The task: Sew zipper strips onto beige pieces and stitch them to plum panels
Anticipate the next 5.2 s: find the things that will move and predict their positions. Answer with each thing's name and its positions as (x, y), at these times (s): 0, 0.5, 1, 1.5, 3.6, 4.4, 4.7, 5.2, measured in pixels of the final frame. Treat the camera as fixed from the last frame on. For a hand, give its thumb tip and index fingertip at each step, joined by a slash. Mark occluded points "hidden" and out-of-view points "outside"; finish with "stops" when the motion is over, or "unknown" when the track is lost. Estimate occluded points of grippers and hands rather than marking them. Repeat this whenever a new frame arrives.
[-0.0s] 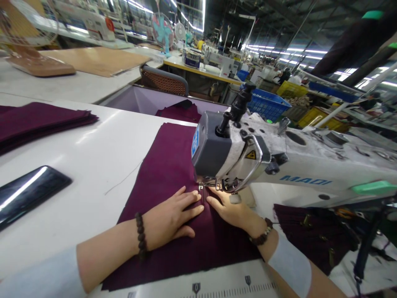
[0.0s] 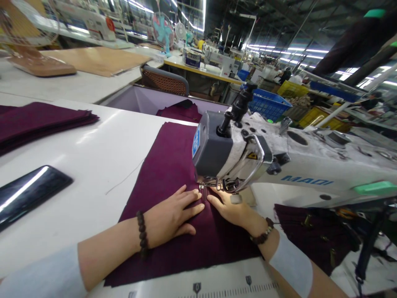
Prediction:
plum fabric panel with zipper: (191, 204) (191, 190) (192, 186) (199, 194) (240, 203) (243, 201) (248, 192) (239, 205)
beige fabric piece: hidden hidden hidden hidden (251, 267) (246, 265) (248, 249) hidden
left hand: (196, 232)/(205, 209) (197, 211)/(205, 198) (196, 207)/(204, 194) (193, 199)/(202, 196) (193, 207)/(199, 208) (201, 201)/(205, 202) (202, 193)/(205, 197) (207, 198)/(208, 204)
right hand: (208, 196)/(205, 196) (212, 189)/(203, 191) unknown

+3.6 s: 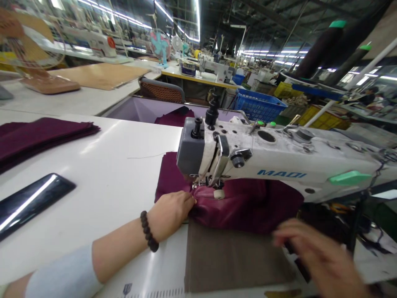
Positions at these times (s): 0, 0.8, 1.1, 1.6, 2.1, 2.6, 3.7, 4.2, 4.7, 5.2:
plum fabric panel with zipper: (230, 201) (232, 199) (236, 190) (226, 203) (228, 200) (220, 195) (211, 208) (214, 208) stops
beige fabric piece: (236, 258) (232, 257) (234, 242) hidden hidden hidden hidden hidden hidden hidden
left hand: (185, 206)/(191, 208) (193, 201)/(197, 201) (193, 193)/(195, 196) (197, 197)/(199, 203) (201, 198)/(195, 205) (200, 223)/(192, 203) (195, 225)/(194, 195) (198, 221)/(194, 197) (196, 216)/(192, 194) (195, 217)/(193, 191)
right hand: (286, 235)/(265, 238) (197, 248)/(195, 211) (204, 260)/(188, 231) unknown

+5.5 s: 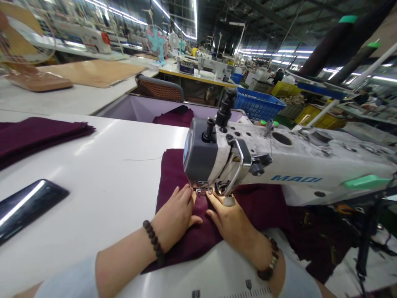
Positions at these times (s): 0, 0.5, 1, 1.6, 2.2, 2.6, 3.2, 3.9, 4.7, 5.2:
plum fabric panel with zipper: (218, 210) (217, 208) (218, 209) (219, 208) (223, 208) (239, 214) (224, 262) (212, 255) (216, 278) outside
left hand: (200, 224)/(195, 194) (202, 224)/(196, 195) (202, 224)/(197, 194) (202, 217)/(198, 191) (197, 211)/(196, 192) (196, 225)/(194, 199) (203, 230)/(200, 204) (198, 227)/(200, 205) outside outside
right hand: (210, 208)/(205, 192) (210, 209)/(203, 192) (211, 209)/(201, 194) (209, 205)/(203, 191) (221, 221)/(220, 196) (247, 286)/(234, 245) (218, 209)/(206, 200) (211, 209)/(202, 192) (216, 236)/(201, 228) outside/(213, 281)

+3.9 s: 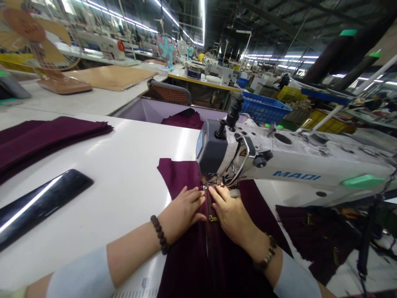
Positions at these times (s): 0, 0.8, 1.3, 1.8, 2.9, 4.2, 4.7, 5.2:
plum fabric panel with zipper: (217, 244) (221, 260) (231, 286) (264, 290) (232, 274) (230, 273) (224, 258) (222, 245)
left hand: (204, 218)/(206, 199) (165, 282)/(190, 277) outside (236, 282)/(241, 269) outside outside/(214, 270) outside/(214, 273) (211, 292)/(210, 248)
right hand: (217, 203)/(208, 188) (221, 226)/(208, 219) outside/(219, 262) unknown

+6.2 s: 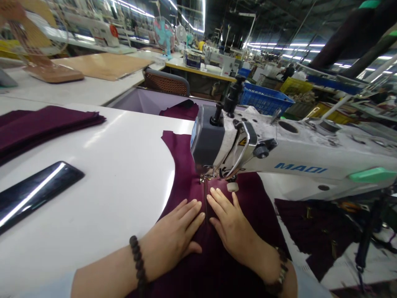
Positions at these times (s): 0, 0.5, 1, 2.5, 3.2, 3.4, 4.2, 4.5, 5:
plum fabric panel with zipper: (215, 222) (209, 212) (207, 198) (214, 212) (216, 222) (215, 222) (217, 217) stops
left hand: (200, 251)/(205, 216) (199, 230)/(205, 210) (199, 210)/(205, 194) (186, 182)/(191, 180) (207, 216)/(199, 187) (207, 216)/(200, 186) (209, 213)/(200, 184) (209, 212)/(201, 183) (209, 208)/(200, 182)
right hand: (216, 218)/(205, 199) (213, 201)/(206, 184) (211, 187)/(207, 186) (209, 207)/(211, 191) (211, 200)/(204, 183) (210, 200)/(204, 182) (210, 196)/(203, 184) (210, 195)/(203, 183) (210, 193)/(204, 182)

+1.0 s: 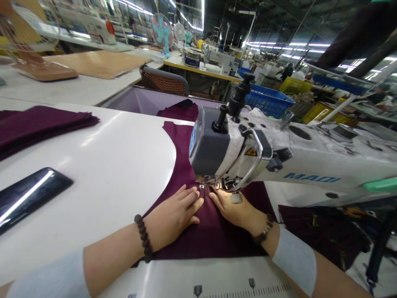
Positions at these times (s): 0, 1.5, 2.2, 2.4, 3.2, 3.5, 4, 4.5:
plum fabric panel with zipper: (208, 206) (215, 221) (217, 233) (217, 233) (218, 228) stops
left hand: (199, 219)/(205, 201) (185, 188)/(191, 186) (207, 226)/(199, 193) (208, 225)/(200, 193) (210, 223)/(200, 190) (210, 221)/(201, 189) (210, 217)/(200, 189) (208, 214)/(199, 189)
right hand: (211, 194)/(207, 192) (210, 216)/(212, 198) (212, 209)/(205, 190) (211, 208)/(204, 189) (211, 204)/(203, 191) (211, 203)/(204, 189) (211, 200)/(205, 188) (211, 200)/(204, 187)

